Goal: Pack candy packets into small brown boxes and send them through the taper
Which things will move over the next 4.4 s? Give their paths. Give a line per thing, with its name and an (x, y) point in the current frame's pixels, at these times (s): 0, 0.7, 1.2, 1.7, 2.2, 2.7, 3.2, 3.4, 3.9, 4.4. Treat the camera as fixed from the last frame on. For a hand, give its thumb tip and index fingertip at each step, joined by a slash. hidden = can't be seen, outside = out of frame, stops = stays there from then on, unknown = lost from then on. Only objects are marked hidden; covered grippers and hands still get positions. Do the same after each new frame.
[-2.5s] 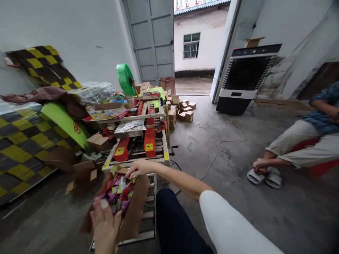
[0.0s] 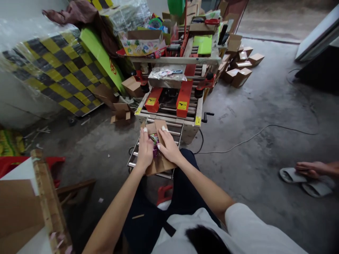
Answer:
small brown box of candy packets: (158, 148) (156, 147) (158, 120) (157, 109) hidden hidden hidden hidden hidden hidden
small brown box of candy packets: (19, 213) (19, 213) (19, 213) outside outside (87, 205) (137, 153) (142, 158) (143, 153) (149, 152)
left hand: (154, 140)/(148, 129) (152, 141)/(155, 132) (135, 150)/(121, 139) outside outside (138, 195)/(139, 190) (169, 142)/(171, 139) (123, 173)/(109, 165) (152, 157)/(151, 144) (154, 152)/(148, 140)
right hand: (157, 144)/(157, 129) (156, 147)/(155, 132) (148, 133)/(154, 118) (138, 181)/(134, 174) (91, 220)/(97, 212) unknown

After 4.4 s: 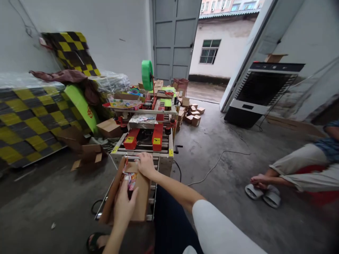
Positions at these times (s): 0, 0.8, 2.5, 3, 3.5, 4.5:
small brown box of candy packets: (129, 190) (138, 187) (137, 188) (136, 188) (137, 188) (139, 188)
right hand: (136, 161)/(136, 157) (139, 173)/(139, 161) (129, 170)/(126, 169) (129, 164)/(127, 163) (129, 185)/(125, 186) (137, 177)/(133, 175)

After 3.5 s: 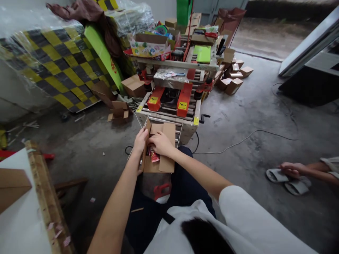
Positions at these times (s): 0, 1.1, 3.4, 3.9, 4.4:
small brown box of candy packets: (12, 187) (12, 187) (147, 148) (162, 144) (154, 144)
right hand: (151, 144)/(148, 143) (159, 138)/(155, 136) unknown

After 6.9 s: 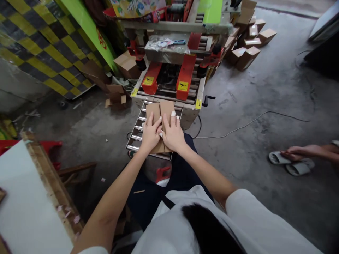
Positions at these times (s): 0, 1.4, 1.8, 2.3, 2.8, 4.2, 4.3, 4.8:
small brown box of candy packets: (160, 127) (158, 102) hidden hidden hidden hidden hidden hidden
small brown box of candy packets: hidden outside outside outside (151, 136) (146, 139) (149, 142) (153, 136)
left hand: (159, 127)/(161, 118) outside unknown
right hand: (160, 131)/(164, 115) (154, 140)/(154, 130) (93, 236)/(96, 224) unknown

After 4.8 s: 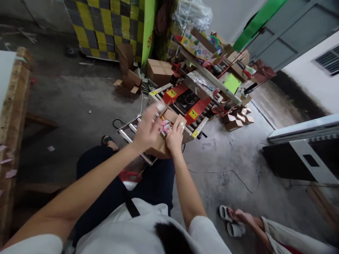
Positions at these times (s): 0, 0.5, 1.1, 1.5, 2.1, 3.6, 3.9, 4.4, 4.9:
small brown box of candy packets: (164, 134) (167, 132) (167, 131) (173, 118) (180, 102) hidden hidden hidden hidden
small brown box of candy packets: hidden hidden hidden hidden hidden (160, 134) (153, 133) stops
left hand: (161, 120)/(163, 107) (168, 121)/(167, 116) (168, 122)/(169, 114) (111, 131)/(111, 121) unknown
right hand: (170, 130)/(177, 121) (172, 131)/(176, 123) (154, 148)/(164, 130) unknown

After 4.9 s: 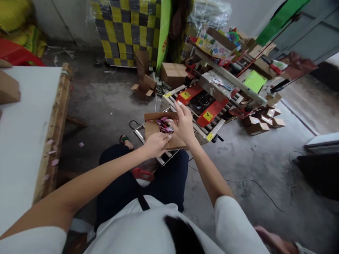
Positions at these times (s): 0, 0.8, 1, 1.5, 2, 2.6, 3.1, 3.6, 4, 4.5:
small brown box of candy packets: (165, 132) (176, 130) (184, 120) (194, 104) (196, 103) hidden hidden hidden hidden hidden
small brown box of candy packets: outside outside outside outside outside outside (61, 151) (158, 131) (161, 133) (158, 136)
left hand: (166, 151)/(170, 138) (171, 144)/(169, 121) (179, 131)/(176, 117) (203, 114)/(193, 98) (71, 109)/(44, 102) outside (114, 179)/(118, 165) (187, 148)/(194, 140) (158, 146)/(159, 118) (161, 146)/(169, 130)
right hand: (169, 121)/(170, 109) (177, 129)/(175, 122) (176, 129)/(176, 119) (189, 140)/(190, 135) (189, 156)/(189, 153) (88, 169)/(91, 164) (127, 150)/(116, 155) (183, 139)/(182, 141) (206, 140)/(198, 132) (177, 145)/(175, 137)

